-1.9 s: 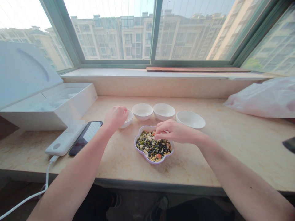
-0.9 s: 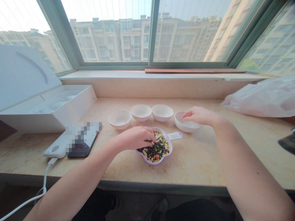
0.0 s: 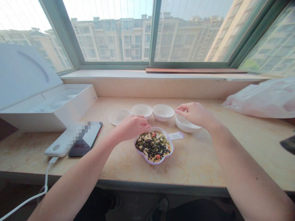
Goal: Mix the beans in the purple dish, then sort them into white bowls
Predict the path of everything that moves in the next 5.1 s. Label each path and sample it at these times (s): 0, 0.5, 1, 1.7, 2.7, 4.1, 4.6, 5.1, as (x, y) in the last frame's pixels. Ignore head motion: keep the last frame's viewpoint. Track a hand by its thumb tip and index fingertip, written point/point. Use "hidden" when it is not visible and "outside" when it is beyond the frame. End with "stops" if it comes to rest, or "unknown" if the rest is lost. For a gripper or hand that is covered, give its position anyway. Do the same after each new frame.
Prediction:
small yellow bean: hidden hidden hidden hidden (155, 119) (164, 122) hidden hidden
left hand: (149, 126)/(145, 132) (124, 117)/(123, 124) (124, 116)/(124, 121) (125, 116)/(125, 119) (138, 116)/(141, 116) (137, 120)/(139, 122) (155, 145)/(162, 143) (152, 140)/(158, 143)
right hand: (176, 111)/(175, 114) (158, 138)/(150, 140) (149, 152)/(149, 143) (151, 143)/(149, 145) (157, 121)/(154, 123) (161, 122)/(167, 129) (162, 116)/(161, 119) (160, 119)/(159, 121)

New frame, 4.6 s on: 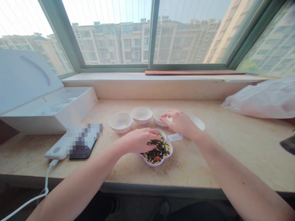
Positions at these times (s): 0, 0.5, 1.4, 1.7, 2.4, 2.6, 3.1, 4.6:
left hand: (155, 146)/(161, 145) (152, 141)/(158, 145) (123, 118)/(124, 121) (125, 118)/(125, 120) (126, 117)/(127, 120) (127, 117)/(127, 121) (130, 117)/(130, 120) (157, 148)/(158, 150)
right hand: (161, 118)/(160, 121) (159, 120)/(158, 123) (151, 164)/(140, 143) (152, 152)/(143, 146) (149, 145)/(147, 148) (148, 145)/(146, 148) (149, 142)/(146, 145) (163, 116)/(160, 116)

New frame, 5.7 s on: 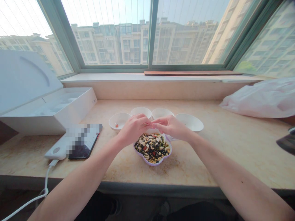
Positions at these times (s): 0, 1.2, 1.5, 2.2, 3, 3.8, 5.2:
left hand: (150, 126)/(150, 128) (146, 143)/(154, 148) (149, 140)/(155, 146) (141, 114)/(145, 116) (144, 124)/(148, 127) (144, 124)/(148, 127) (152, 147)/(156, 148)
right hand: (151, 125)/(149, 129) (189, 123)/(186, 125) (185, 123)/(184, 123) (152, 138)/(151, 140) unknown

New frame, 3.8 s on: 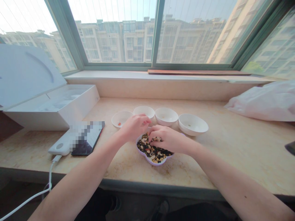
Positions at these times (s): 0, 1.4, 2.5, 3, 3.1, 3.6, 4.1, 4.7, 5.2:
left hand: (147, 123)/(151, 126) (154, 147)/(158, 147) (152, 132)/(156, 136) (127, 120)/(129, 125) (126, 121)/(127, 126) (128, 118)/(129, 123) (129, 119)/(130, 123) (132, 116)/(134, 118) (158, 129)/(160, 125)
right hand: (152, 143)/(150, 146) (168, 114)/(166, 114) (165, 116)/(164, 116) (153, 142)/(149, 137) (151, 151)/(146, 142) (150, 150)/(148, 148) (150, 146)/(146, 148) (153, 134)/(153, 136) (153, 125)/(151, 131)

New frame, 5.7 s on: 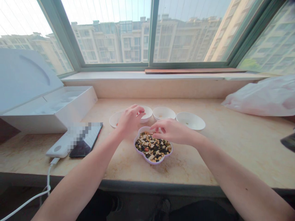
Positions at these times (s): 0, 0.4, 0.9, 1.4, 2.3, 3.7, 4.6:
left hand: (144, 114)/(144, 115) (141, 113)/(139, 115) (140, 117)/(143, 116) (141, 119)/(145, 118) (154, 124)/(156, 124) (144, 118)/(149, 118) (146, 119)/(150, 120)
right hand: (151, 138)/(149, 134) (158, 154)/(152, 146) (157, 148)/(153, 149) (164, 143)/(154, 147) (154, 123)/(153, 116) unknown

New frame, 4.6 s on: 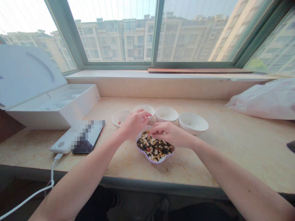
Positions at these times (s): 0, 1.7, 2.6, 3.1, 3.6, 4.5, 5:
left hand: (148, 118)/(152, 119) (126, 122)/(127, 125) (128, 115)/(130, 118) (138, 116)/(142, 117) (146, 124)/(149, 127) (147, 125)/(150, 129) (136, 111)/(141, 110)

